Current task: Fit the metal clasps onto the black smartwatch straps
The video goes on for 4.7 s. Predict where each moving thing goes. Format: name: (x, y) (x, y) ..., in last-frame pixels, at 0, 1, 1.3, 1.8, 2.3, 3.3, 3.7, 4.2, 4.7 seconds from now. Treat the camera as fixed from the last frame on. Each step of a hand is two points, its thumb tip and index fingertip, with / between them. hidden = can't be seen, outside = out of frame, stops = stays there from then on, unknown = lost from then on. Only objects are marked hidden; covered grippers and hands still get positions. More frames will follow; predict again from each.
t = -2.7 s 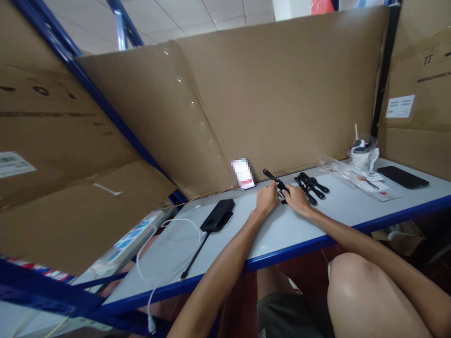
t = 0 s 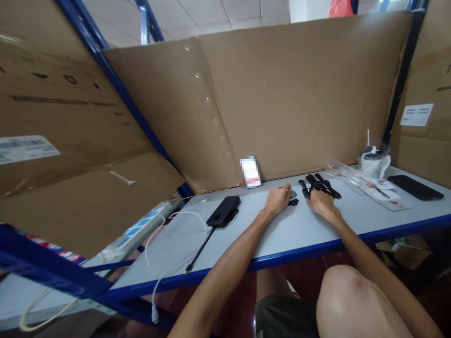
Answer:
black smartwatch strap: (306, 192) (290, 188) stops
right hand: (311, 201)/(312, 201) (296, 195)/(297, 198) stops

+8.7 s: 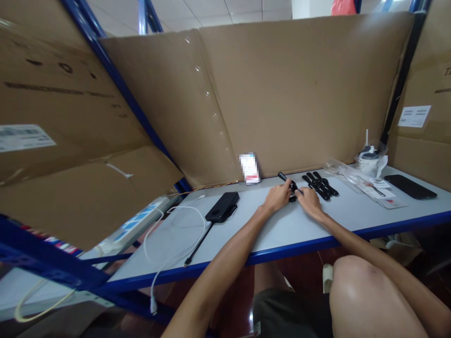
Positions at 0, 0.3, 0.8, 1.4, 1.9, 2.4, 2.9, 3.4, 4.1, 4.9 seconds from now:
black smartwatch strap: (292, 185) (290, 188) (290, 189) (291, 189) (290, 187) (291, 185) (292, 185) (291, 186) (335, 179) hidden
left hand: (290, 190)/(291, 186) (289, 186)/(287, 191) (286, 184)/(287, 192) (290, 188)/(289, 190) (288, 189)/(287, 189) (285, 191)/(290, 186) (286, 189)/(292, 181) (286, 190)/(290, 189) (286, 195)/(291, 196) (286, 195)/(291, 197)
right hand: (297, 192)/(297, 196) (295, 194)/(295, 196) (294, 194)/(295, 196) (295, 194)/(295, 197) (295, 193)/(296, 197) (296, 191)/(297, 197) (297, 190)/(297, 195) (297, 191)/(297, 197) (341, 184)/(342, 188) unknown

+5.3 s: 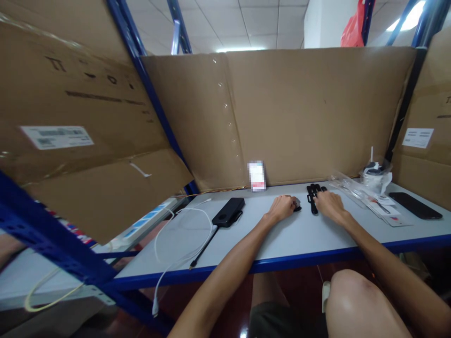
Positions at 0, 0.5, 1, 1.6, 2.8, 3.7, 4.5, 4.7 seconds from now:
right hand: (317, 198)/(320, 201) (300, 191)/(297, 185) (270, 175)/(262, 160) (270, 184)/(258, 169) stops

